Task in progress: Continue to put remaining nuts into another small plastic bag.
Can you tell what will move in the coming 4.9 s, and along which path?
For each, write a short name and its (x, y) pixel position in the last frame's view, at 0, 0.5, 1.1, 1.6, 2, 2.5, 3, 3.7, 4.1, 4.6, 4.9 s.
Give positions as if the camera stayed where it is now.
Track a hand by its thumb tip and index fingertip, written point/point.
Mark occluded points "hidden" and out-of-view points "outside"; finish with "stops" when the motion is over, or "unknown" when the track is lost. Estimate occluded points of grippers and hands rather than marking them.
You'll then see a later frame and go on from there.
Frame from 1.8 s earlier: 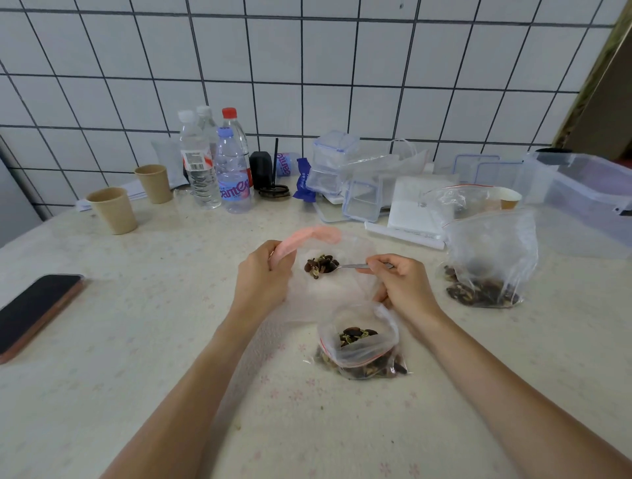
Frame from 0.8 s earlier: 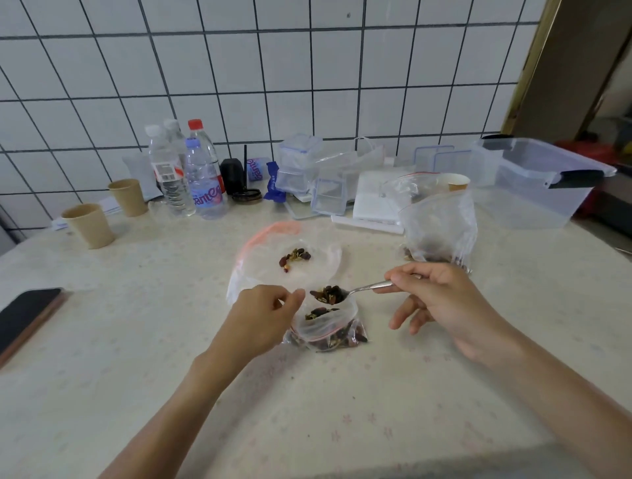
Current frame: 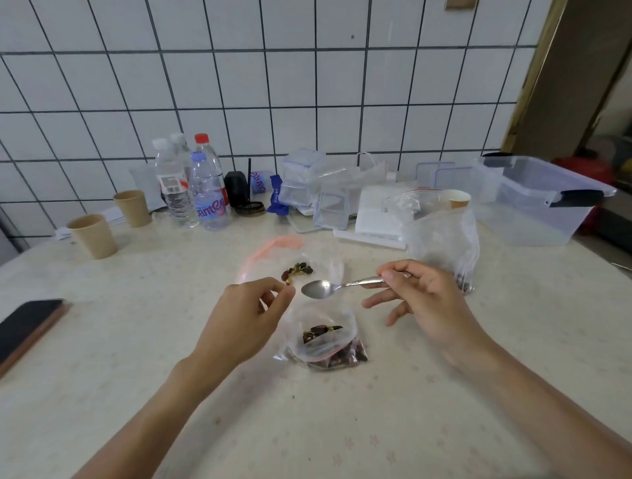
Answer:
metal spoon: (348, 284) (331, 259) (323, 262) (324, 268) (321, 273) (316, 277) (312, 279) (317, 279) (333, 271) (357, 282) (347, 317)
left hand: (292, 286)/(292, 299) (286, 265)/(254, 243) (266, 267)/(263, 270) (275, 266)/(280, 260) (279, 273)/(288, 260) (262, 269)/(264, 264) (266, 285)/(252, 288) (276, 271)/(270, 284) (282, 259)/(267, 246) (297, 284)/(284, 317) (298, 306)/(303, 321)
right hand: (385, 271)/(377, 276) (352, 252)/(346, 254) (337, 266)/(335, 266) (346, 264)/(338, 268) (339, 268)/(333, 272) (339, 270)/(329, 282) (334, 273)/(327, 283) (338, 279)/(332, 287) (358, 268)/(353, 279) (393, 274)/(384, 288) (382, 304)/(378, 320)

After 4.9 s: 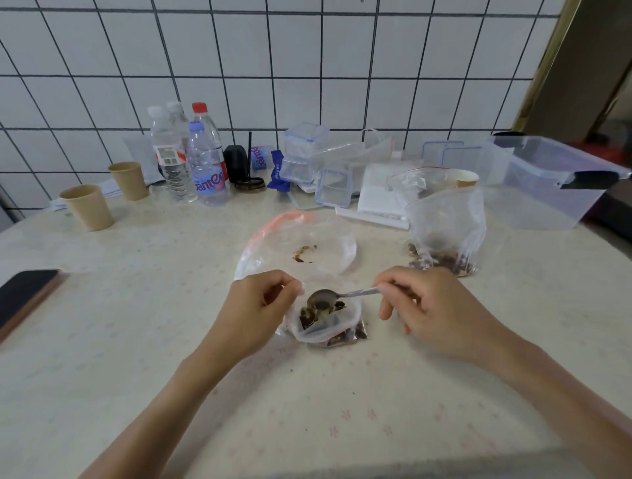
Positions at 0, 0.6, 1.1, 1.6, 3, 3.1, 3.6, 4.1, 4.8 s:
metal spoon: (348, 294) (355, 251) (336, 258) (329, 261) (326, 250) (325, 249) (323, 247) (341, 234) (346, 294)
left hand: (297, 282)/(302, 297) (282, 244)/(261, 256) (293, 264)/(260, 255) (280, 268)/(278, 258) (273, 235)/(278, 238) (265, 233)/(272, 239) (264, 235)/(268, 239) (268, 230)/(239, 218) (294, 286)/(296, 297)
right hand: (384, 282)/(379, 298) (393, 248)/(381, 258) (357, 249)/(343, 255) (354, 251)/(343, 257) (350, 252)/(340, 249) (345, 245)/(336, 248) (343, 246)/(337, 246) (375, 228)/(366, 231) (381, 285)/(365, 286)

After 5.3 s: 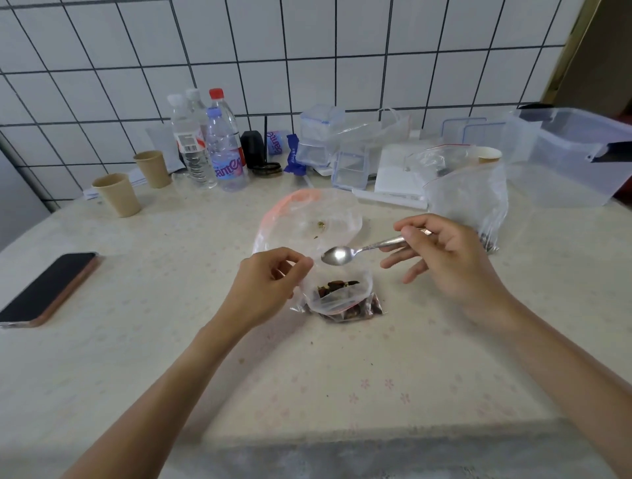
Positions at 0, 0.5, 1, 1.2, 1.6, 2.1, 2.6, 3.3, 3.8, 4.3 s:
metal spoon: (369, 248) (355, 214) (335, 216) (336, 216) (331, 217) (332, 215) (339, 221) (328, 234) (333, 229) (330, 222)
left hand: (308, 258)/(308, 269) (305, 207)/(273, 186) (296, 213)/(287, 208) (295, 212)/(290, 204) (292, 209)/(289, 199) (293, 208)/(291, 198) (290, 210)/(287, 200) (295, 224)/(293, 233) (297, 224)/(299, 223) (297, 221)/(299, 221)
right hand: (406, 229)/(394, 231) (379, 206)/(371, 214) (353, 217)/(350, 219) (356, 216)/(350, 217) (349, 219)/(345, 220) (353, 227)/(346, 221) (365, 221)/(356, 225) (357, 229)/(345, 234) (362, 229)/(353, 230) (355, 218)/(347, 223)

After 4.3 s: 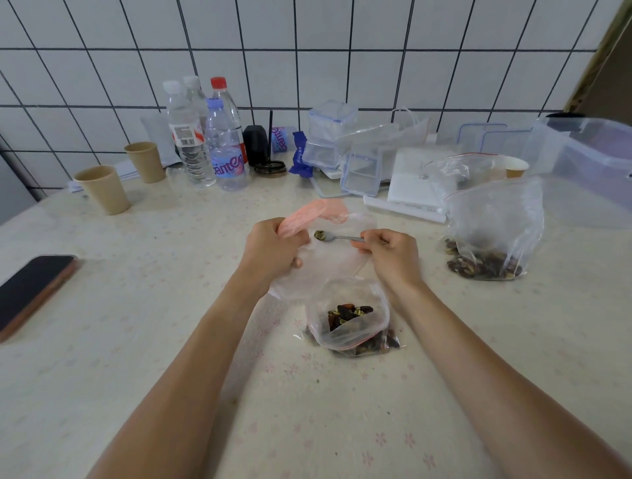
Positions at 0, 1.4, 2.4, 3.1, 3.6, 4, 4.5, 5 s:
metal spoon: (343, 237) hidden (344, 260) (366, 295) stops
small zip bag of nuts: (350, 318) (351, 320) (348, 318) (351, 321) (355, 315) (357, 314) (358, 312) (363, 317)
left hand: (304, 231)/(306, 232) (313, 290)/(320, 303) (311, 286)/(319, 307) (337, 319)/(325, 334) (326, 285)/(331, 306) (339, 294)/(328, 298) (330, 267)/(340, 281) (347, 283)/(357, 277)
right hand: (369, 231)/(360, 236) (427, 310)/(411, 306) (364, 241)/(365, 245) (372, 314)/(377, 326) (389, 292)/(395, 302) (395, 295)/(400, 301) (416, 269)/(405, 294) (382, 289)/(392, 301)

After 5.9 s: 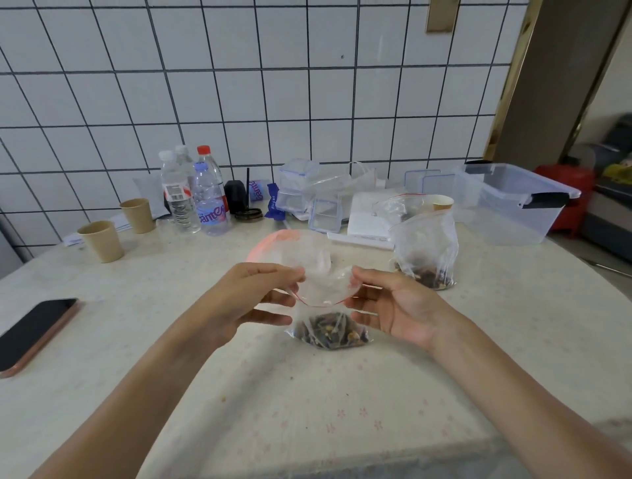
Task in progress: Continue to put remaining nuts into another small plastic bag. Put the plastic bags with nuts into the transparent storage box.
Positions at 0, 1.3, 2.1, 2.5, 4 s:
small zip bag of nuts: (328, 310) (322, 298) (330, 319) (438, 272) (438, 272)
left hand: (306, 273)/(305, 284) (302, 258)/(298, 243) (299, 272)/(284, 247) (302, 325)/(290, 291) (312, 317)/(322, 314)
right hand: (348, 274)/(347, 281) (346, 247)/(352, 244) (357, 257)/(365, 247) (355, 316)/(370, 273) (480, 301)/(469, 307)

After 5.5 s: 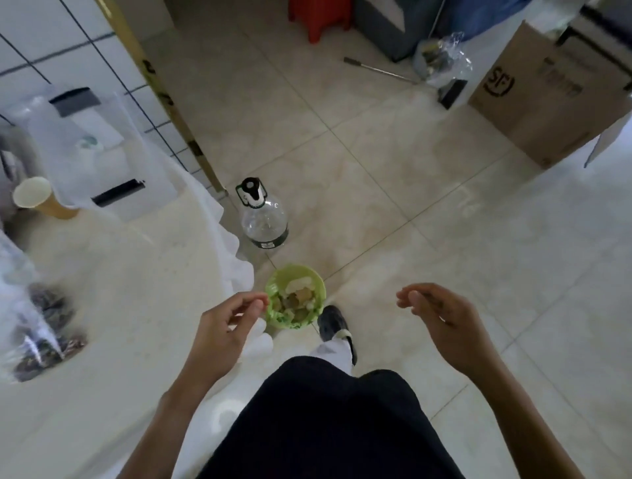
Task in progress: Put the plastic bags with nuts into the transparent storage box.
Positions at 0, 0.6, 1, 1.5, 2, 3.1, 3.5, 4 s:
transparent storage box with black latches: (99, 153) (99, 153) (99, 153) (105, 146) (228, 168) (197, 458) (122, 385) (100, 302)
left hand: (258, 305)/(269, 300) (215, 218)/(223, 209) (200, 159)/(200, 159) (246, 153)/(240, 150) (322, 216)/(312, 209) outside outside outside
right hand: (414, 297)/(400, 297) (294, 108)/(291, 119) (162, 69)/(163, 75) (134, 127)/(149, 136) (229, 126)/(242, 127) (177, 401)/(200, 381) (139, 324)/(156, 325) (140, 260)/(146, 268)

